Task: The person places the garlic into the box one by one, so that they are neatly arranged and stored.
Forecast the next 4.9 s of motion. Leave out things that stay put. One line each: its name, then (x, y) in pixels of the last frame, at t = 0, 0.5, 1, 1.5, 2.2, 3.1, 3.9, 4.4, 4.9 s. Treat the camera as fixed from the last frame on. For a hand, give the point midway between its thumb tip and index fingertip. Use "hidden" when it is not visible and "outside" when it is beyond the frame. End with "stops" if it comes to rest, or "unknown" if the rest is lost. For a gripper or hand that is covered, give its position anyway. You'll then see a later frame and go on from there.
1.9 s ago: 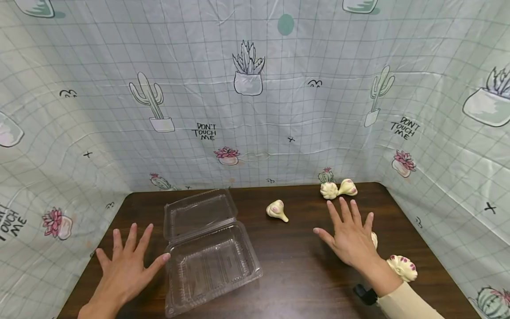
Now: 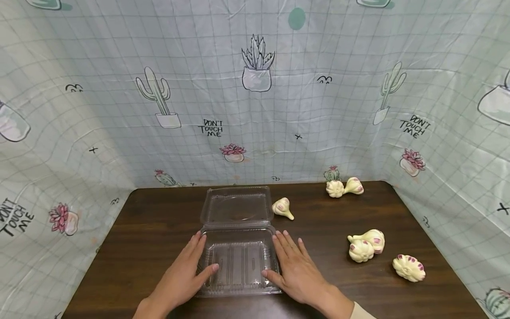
white garlic bulb: (281, 207) (281, 207) (281, 207) (281, 207) (281, 207) (281, 207) (288, 204) (295, 205) (294, 205)
left hand: (214, 248) (204, 244) (201, 243) (202, 243) (202, 243) (203, 242) (203, 243) (203, 243) (208, 243)

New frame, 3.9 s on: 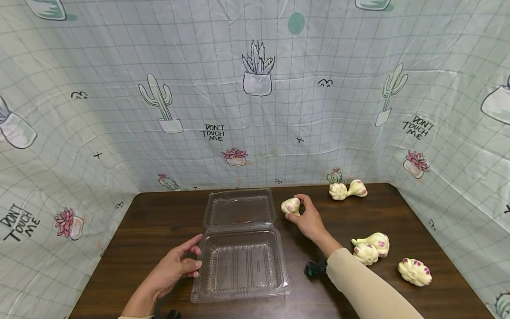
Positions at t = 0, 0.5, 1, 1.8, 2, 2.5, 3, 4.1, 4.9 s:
clear plastic clamshell box: (241, 245) (241, 245) (245, 245) (251, 245) (254, 245) (259, 244) (265, 244) (270, 242) (271, 237)
white garlic bulb: (291, 206) (298, 208) (296, 207) (293, 211) (290, 214) (279, 220) (271, 231) (250, 252) (250, 249)
left hand: (206, 246) (206, 247) (211, 246) (218, 245) (220, 245) (226, 245) (232, 245) (235, 246) (237, 240)
right hand: (292, 205) (298, 204) (297, 205) (294, 209) (292, 210) (281, 216) (271, 225) (250, 247) (250, 245)

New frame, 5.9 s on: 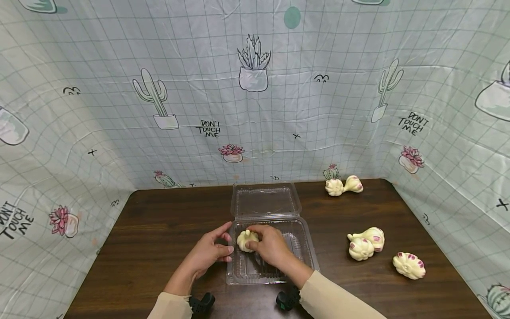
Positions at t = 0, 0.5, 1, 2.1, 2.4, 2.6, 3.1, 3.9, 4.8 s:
white garlic bulb: (361, 249) (361, 249) (361, 249) (361, 249) (361, 247) (359, 245) (347, 242) (342, 233) (337, 229)
right hand: (249, 236) (250, 236) (268, 228) (360, 238) (358, 239) (355, 239) (344, 237) (341, 229) (337, 224)

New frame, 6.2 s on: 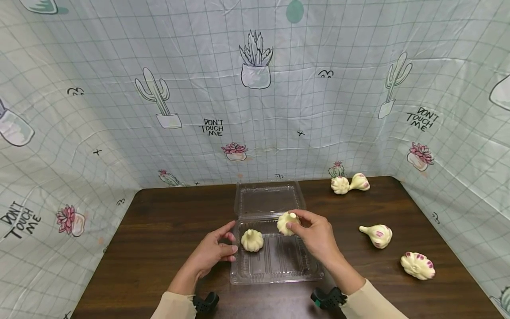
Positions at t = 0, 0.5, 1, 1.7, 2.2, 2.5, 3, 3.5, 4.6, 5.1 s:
white garlic bulb: (288, 223) (276, 233) stops
right hand: (290, 216) (277, 226) (274, 230) (274, 231) (273, 231) (273, 231) (276, 228) (290, 217) (370, 219) (365, 223)

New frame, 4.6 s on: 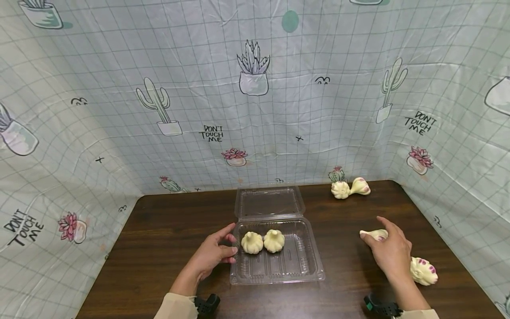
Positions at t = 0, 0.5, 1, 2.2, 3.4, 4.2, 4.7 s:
white garlic bulb with long stem: (378, 237) (370, 237) (365, 237) (345, 224) (330, 219) (315, 220) (304, 225)
right hand: (370, 223) (366, 227) (362, 233) (342, 219) (331, 211) (317, 213) (307, 218)

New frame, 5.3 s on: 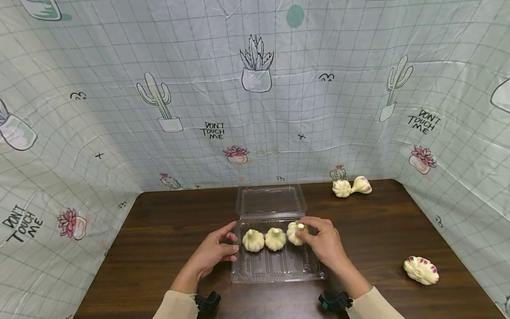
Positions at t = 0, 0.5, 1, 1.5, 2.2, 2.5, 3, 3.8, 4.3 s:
garlic bulb with purple spots: (421, 270) (421, 270) (421, 270) (421, 270) (421, 270) (421, 270) (421, 270) (421, 269) (400, 256)
right hand: (299, 226) (296, 231) (297, 231) (296, 231) (312, 226) (335, 228) (387, 234) (415, 252) (395, 247)

